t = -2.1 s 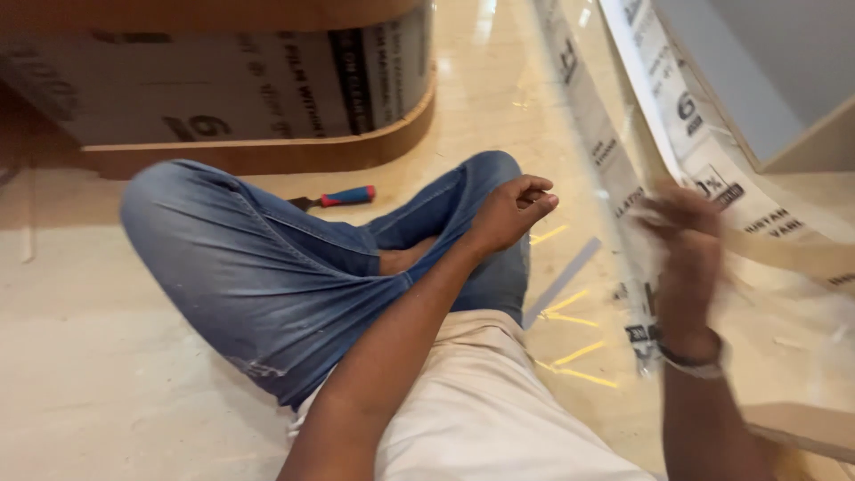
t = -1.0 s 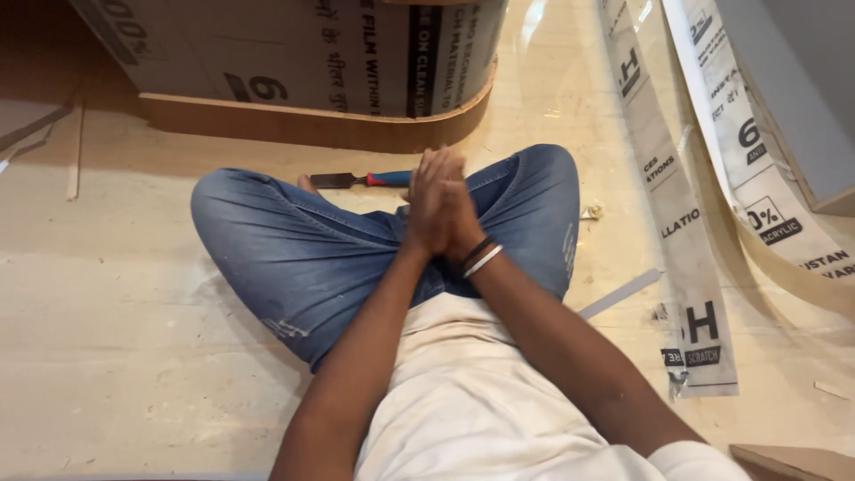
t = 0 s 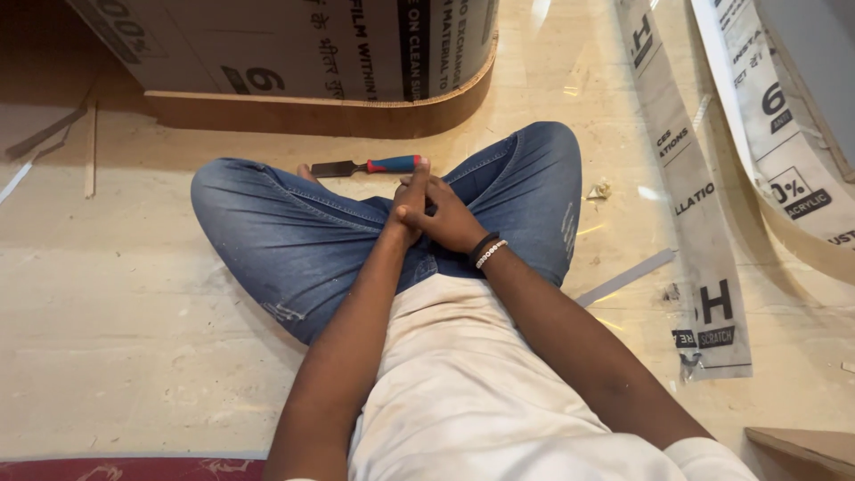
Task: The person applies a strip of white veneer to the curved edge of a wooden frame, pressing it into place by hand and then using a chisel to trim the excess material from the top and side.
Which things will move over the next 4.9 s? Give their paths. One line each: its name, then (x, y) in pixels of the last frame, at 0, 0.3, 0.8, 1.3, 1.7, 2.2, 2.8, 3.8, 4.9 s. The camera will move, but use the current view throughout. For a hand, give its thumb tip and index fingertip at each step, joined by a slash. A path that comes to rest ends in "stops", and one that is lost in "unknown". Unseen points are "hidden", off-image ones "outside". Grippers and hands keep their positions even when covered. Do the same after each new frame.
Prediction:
left hand: (421, 160)/(433, 180) (421, 160)/(433, 180) (424, 161)/(438, 181) (426, 162)/(436, 181) (427, 163)/(436, 180) (428, 167)/(439, 185) (368, 75)/(349, 74) (414, 197)/(413, 175) (378, 100)/(379, 92)
right hand: (401, 213)/(405, 181) (398, 213)/(403, 182) (399, 215)/(403, 181) (401, 216)/(405, 182) (402, 216)/(406, 182) (412, 200)/(412, 187) (526, 49)/(516, 57) (510, 6)/(497, 15) outside

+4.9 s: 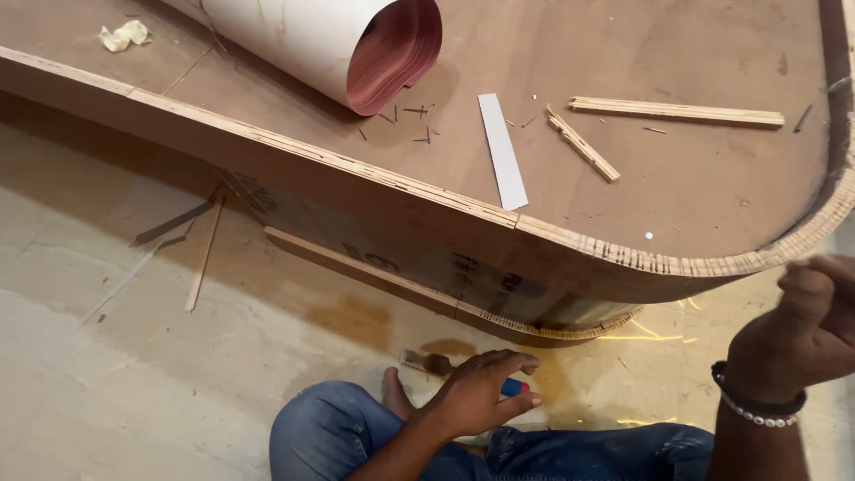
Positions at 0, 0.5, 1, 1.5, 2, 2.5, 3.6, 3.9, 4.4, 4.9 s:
short white veneer strip: (502, 151) (487, 147) (561, 173) (655, 268) (660, 270) (660, 273) (636, 263) (603, 259) (577, 252) (589, 256)
left hand: (537, 403)/(534, 364) (538, 415)/(537, 372) (524, 387)/(528, 352) (621, 288)/(628, 252) (612, 280)/(630, 265) (627, 290)/(637, 269) (566, 283)/(550, 211) (557, 272)/(542, 205) (546, 256)/(546, 240) (563, 260)/(563, 241)
right hand: (797, 269)/(782, 268) (492, 185)/(521, 170) (620, 178)/(608, 170) (725, 274)/(727, 268) (742, 297)/(738, 280) (739, 302)/(743, 285) (650, 279)/(643, 255) (619, 277)/(609, 250) (594, 278)/(586, 246) (614, 280)/(603, 249)

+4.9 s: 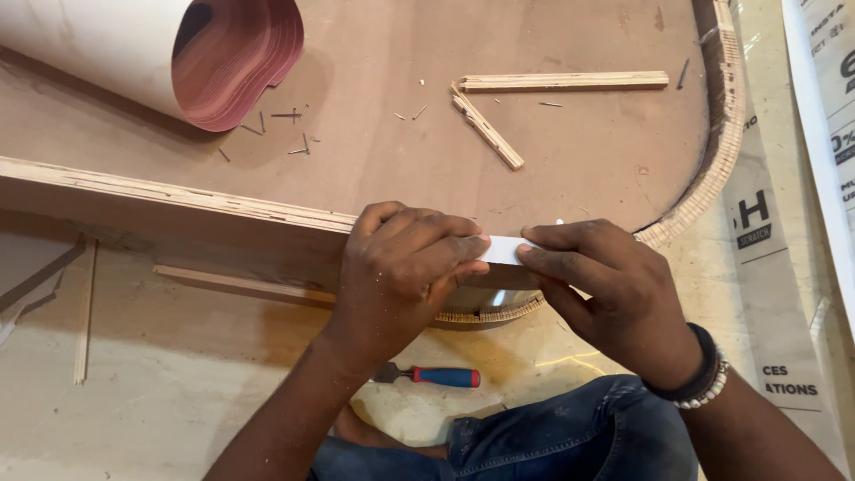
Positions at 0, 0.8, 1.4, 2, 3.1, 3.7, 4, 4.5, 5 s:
short white veneer strip: (510, 251) (564, 252) (618, 252) (670, 242) (700, 219) (677, 310) (548, 336) (527, 319) (529, 320)
left hand: (482, 266)/(480, 245) (552, 278)/(542, 253) (611, 288)/(598, 259) (663, 296)/(660, 253) (685, 268)/(693, 228) (667, 336)/(677, 325) (521, 353)/(512, 344) (503, 339)/(504, 344) (501, 333)/(503, 340)
right hand: (536, 276)/(521, 248) (586, 264)/(588, 248) (650, 227)/(642, 239) (676, 188)/(690, 213) (734, 181)/(720, 179) (754, 298)/(690, 278) (585, 300)/(589, 311) (563, 295)/(564, 302) (565, 298)/(570, 303)

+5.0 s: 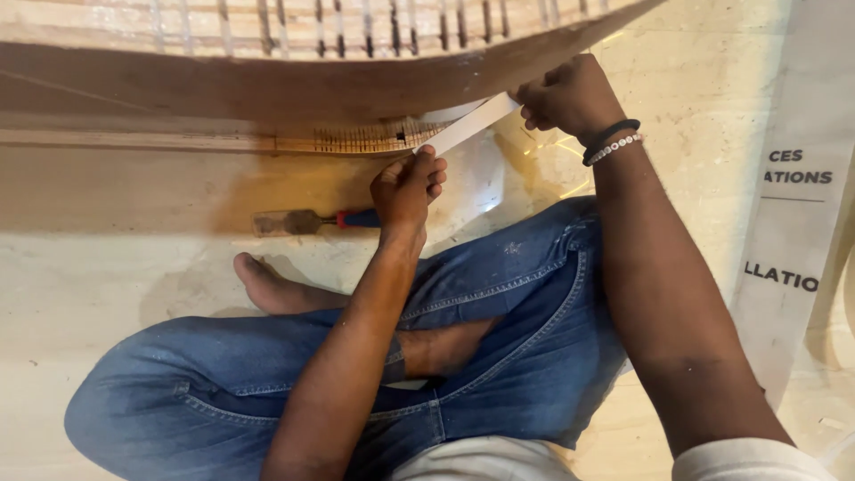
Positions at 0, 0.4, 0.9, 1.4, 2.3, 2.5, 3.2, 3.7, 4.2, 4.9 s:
short white veneer strip: (468, 127) (463, 119) (441, 132) (409, 141) (411, 135) (417, 132) (423, 130) (434, 129) (437, 125) (444, 123)
left hand: (428, 147)/(434, 156) (427, 146)/(433, 158) (416, 145)/(423, 152) (380, 143)/(387, 158) (383, 142)/(395, 153) (384, 141)/(397, 152) (400, 141)/(415, 152) (410, 146)/(424, 152) (417, 148)/(431, 150) (427, 141)/(435, 146)
right hand: (518, 89)/(527, 98) (511, 74)/(521, 93) (486, 106)/(506, 127) (453, 129)/(476, 150) (454, 113)/(470, 134) (457, 111)/(473, 132) (469, 103)/(472, 126) (471, 97)/(478, 122) (472, 86)/(478, 113) (481, 81)/(488, 111)

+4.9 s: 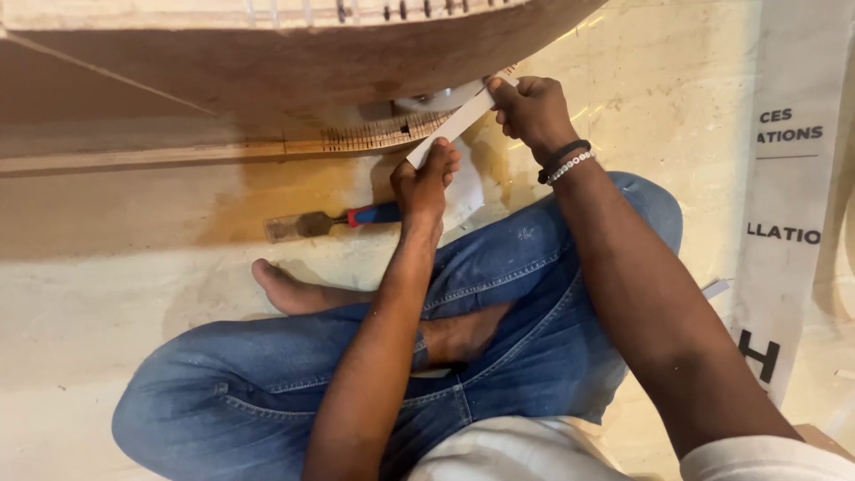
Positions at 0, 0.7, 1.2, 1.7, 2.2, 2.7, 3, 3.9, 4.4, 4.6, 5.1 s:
short white veneer strip: (458, 122) (453, 122) (456, 122) (455, 118) (430, 123) (406, 138) (431, 149) (457, 199) stops
left hand: (443, 140)/(449, 144) (437, 138)/(445, 144) (438, 136)/(443, 144) (430, 140)/(434, 148) (389, 143)/(390, 151) (383, 143)/(389, 143) (403, 165)/(404, 171) (162, 158)/(114, 159) unknown
right hand: (491, 79)/(500, 107) (499, 75)/(498, 110) (505, 84)/(503, 112) (498, 73)/(498, 107) (477, 128)/(488, 149) (454, 146)/(467, 161) (464, 153)/(481, 155) (468, 114)/(496, 92) (557, 36)/(565, 34) outside outside

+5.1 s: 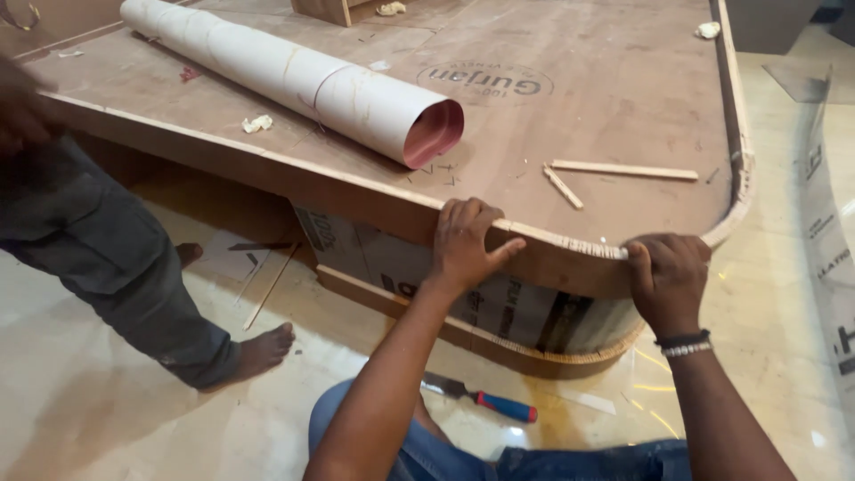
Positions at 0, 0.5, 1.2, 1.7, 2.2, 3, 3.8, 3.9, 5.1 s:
left hand: (520, 242)/(498, 215) (523, 243)/(501, 218) (524, 255)/(500, 226) (520, 254)/(495, 233) (523, 252)/(499, 230) stops
right hand: (631, 240)/(629, 249) (624, 268)/(636, 254) (613, 285)/(627, 260) (618, 286)/(631, 270) (613, 280)/(628, 262) stops

